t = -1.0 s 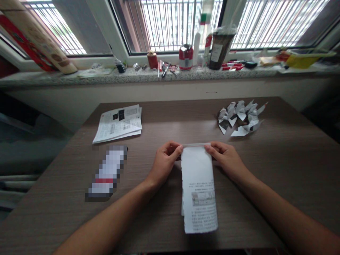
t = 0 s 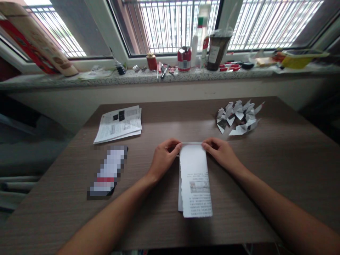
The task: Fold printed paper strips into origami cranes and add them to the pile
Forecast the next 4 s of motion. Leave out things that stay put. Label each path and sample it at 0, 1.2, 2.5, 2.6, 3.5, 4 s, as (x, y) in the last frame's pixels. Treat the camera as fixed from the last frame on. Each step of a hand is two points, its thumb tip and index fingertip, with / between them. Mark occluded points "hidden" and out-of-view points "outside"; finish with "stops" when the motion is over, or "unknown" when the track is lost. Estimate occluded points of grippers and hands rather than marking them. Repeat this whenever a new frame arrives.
left hand: (183, 145)/(183, 147) (181, 147)/(182, 147) (183, 153)/(194, 151) (183, 152)/(194, 150) (182, 151)/(194, 150) (190, 163)/(194, 150)
right hand: (202, 144)/(202, 146) (200, 147)/(199, 147) (203, 148)/(201, 149) (203, 148)/(202, 149) (208, 174)/(210, 173) (210, 191)/(208, 179)

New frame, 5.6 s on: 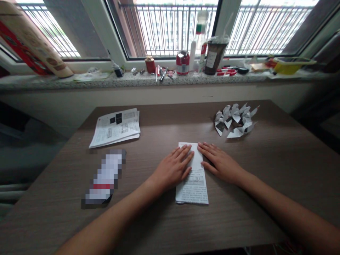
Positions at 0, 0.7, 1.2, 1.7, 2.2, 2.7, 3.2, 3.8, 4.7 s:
folded printed paper sheet: (193, 174) (192, 174) (191, 176) (195, 180) (199, 181) (200, 180) (199, 180) (198, 179) (190, 174)
left hand: (192, 169)/(195, 154) (197, 184)/(199, 157) (188, 159)/(190, 145) (180, 151)/(182, 149) (186, 152)/(184, 148) (185, 150)/(182, 151) (184, 149)/(182, 150) (183, 148)/(181, 149) (177, 147)/(176, 148)
right hand: (203, 164)/(196, 148) (202, 160)/(197, 147) (199, 155)/(197, 145) (199, 156)/(197, 147) (203, 148)/(204, 150) (206, 148)/(208, 149) (207, 147)/(206, 149) (208, 145)/(206, 150) (204, 151)/(201, 144)

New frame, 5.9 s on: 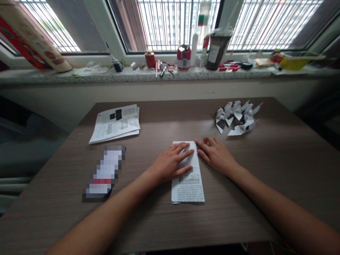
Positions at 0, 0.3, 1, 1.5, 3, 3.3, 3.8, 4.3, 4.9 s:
folded printed paper sheet: (188, 173) (188, 172) (188, 172) (188, 172) (188, 172) (188, 171) (198, 170) (197, 170) (193, 166)
left hand: (192, 168)/(194, 151) (192, 168)/(194, 151) (192, 168)/(194, 151) (192, 168)/(194, 151) (192, 168)/(194, 151) (192, 167)/(194, 151) (190, 163)/(192, 148) (189, 164)/(188, 143) (181, 151)/(180, 141)
right hand: (199, 151)/(196, 141) (200, 144)/(200, 144) (197, 141)/(199, 143) (199, 150)/(200, 151) (205, 202)/(208, 201) (209, 193)/(208, 193) (210, 176)/(206, 163) (203, 155)/(200, 143) (198, 158)/(199, 148)

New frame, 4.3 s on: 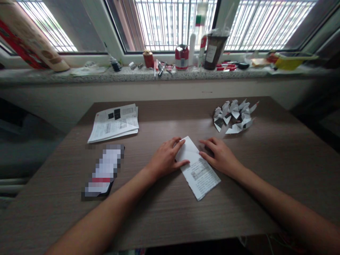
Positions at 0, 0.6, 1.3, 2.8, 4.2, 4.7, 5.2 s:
folded printed paper sheet: (196, 167) (192, 163) (189, 167) (193, 155) (192, 160) (193, 160) (197, 174)
left hand: (188, 162)/(186, 141) (179, 150)/(179, 139) (178, 161)/(191, 153) (174, 147)/(173, 144) (174, 147)/(173, 145) (174, 147)/(173, 145) (180, 152)/(180, 147)
right hand: (201, 153)/(198, 142) (197, 156)/(198, 147) (200, 153)/(196, 144) (208, 144)/(208, 144) (207, 148)/(204, 147) (207, 148)/(205, 150) (188, 153)/(187, 153)

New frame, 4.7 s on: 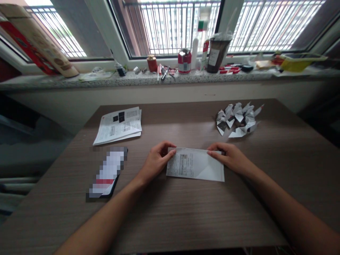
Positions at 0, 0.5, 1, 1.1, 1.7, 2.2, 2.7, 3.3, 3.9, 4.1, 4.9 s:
folded printed paper sheet: (195, 164) (199, 179) (201, 172) (200, 171) (200, 170) (201, 170) (198, 173) (200, 169) (200, 169) (200, 170) (200, 166)
left hand: (176, 151)/(175, 149) (182, 156)/(182, 150) (179, 151)/(180, 149) (180, 152)/(182, 150) (181, 149)/(183, 150) (180, 149)/(182, 152) (177, 145)/(181, 149) (181, 150)/(185, 149) (182, 150)/(181, 154) (181, 149)/(180, 154) (185, 153)/(187, 153)
right hand: (209, 152)/(208, 154) (190, 157)/(189, 157) (197, 148)/(198, 153) (199, 147)/(200, 152) (202, 147)/(202, 153) (202, 147)/(203, 152) (202, 149)/(203, 154) (204, 146)/(206, 152) (203, 146)/(205, 153) (203, 147)/(205, 153) (206, 144)/(207, 151)

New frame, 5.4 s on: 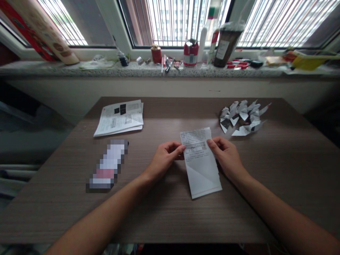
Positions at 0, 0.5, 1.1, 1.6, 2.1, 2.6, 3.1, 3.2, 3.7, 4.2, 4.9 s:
folded printed paper sheet: (201, 163) (200, 163) (196, 164) (201, 161) (202, 161) (203, 158) (203, 157) (204, 158) (204, 158) (206, 158) (206, 155)
left hand: (186, 147)/(186, 151) (185, 145)/(185, 150) (181, 143)/(181, 146) (185, 146)/(186, 146) (188, 149)/(188, 152) (190, 151)/(191, 153) (192, 153)/(191, 156) (192, 152)/(190, 156) (192, 152)/(191, 156) (193, 155)/(191, 158) (193, 156)/(191, 160)
right hand: (208, 141)/(208, 147) (207, 142)/(208, 148) (205, 144)/(207, 150) (209, 141)/(209, 147) (210, 139)/(209, 145) (211, 139)/(211, 145) (213, 138)/(212, 143) (213, 138)/(212, 144) (213, 137)/(212, 143) (215, 136)/(213, 142) (216, 135)/(214, 140)

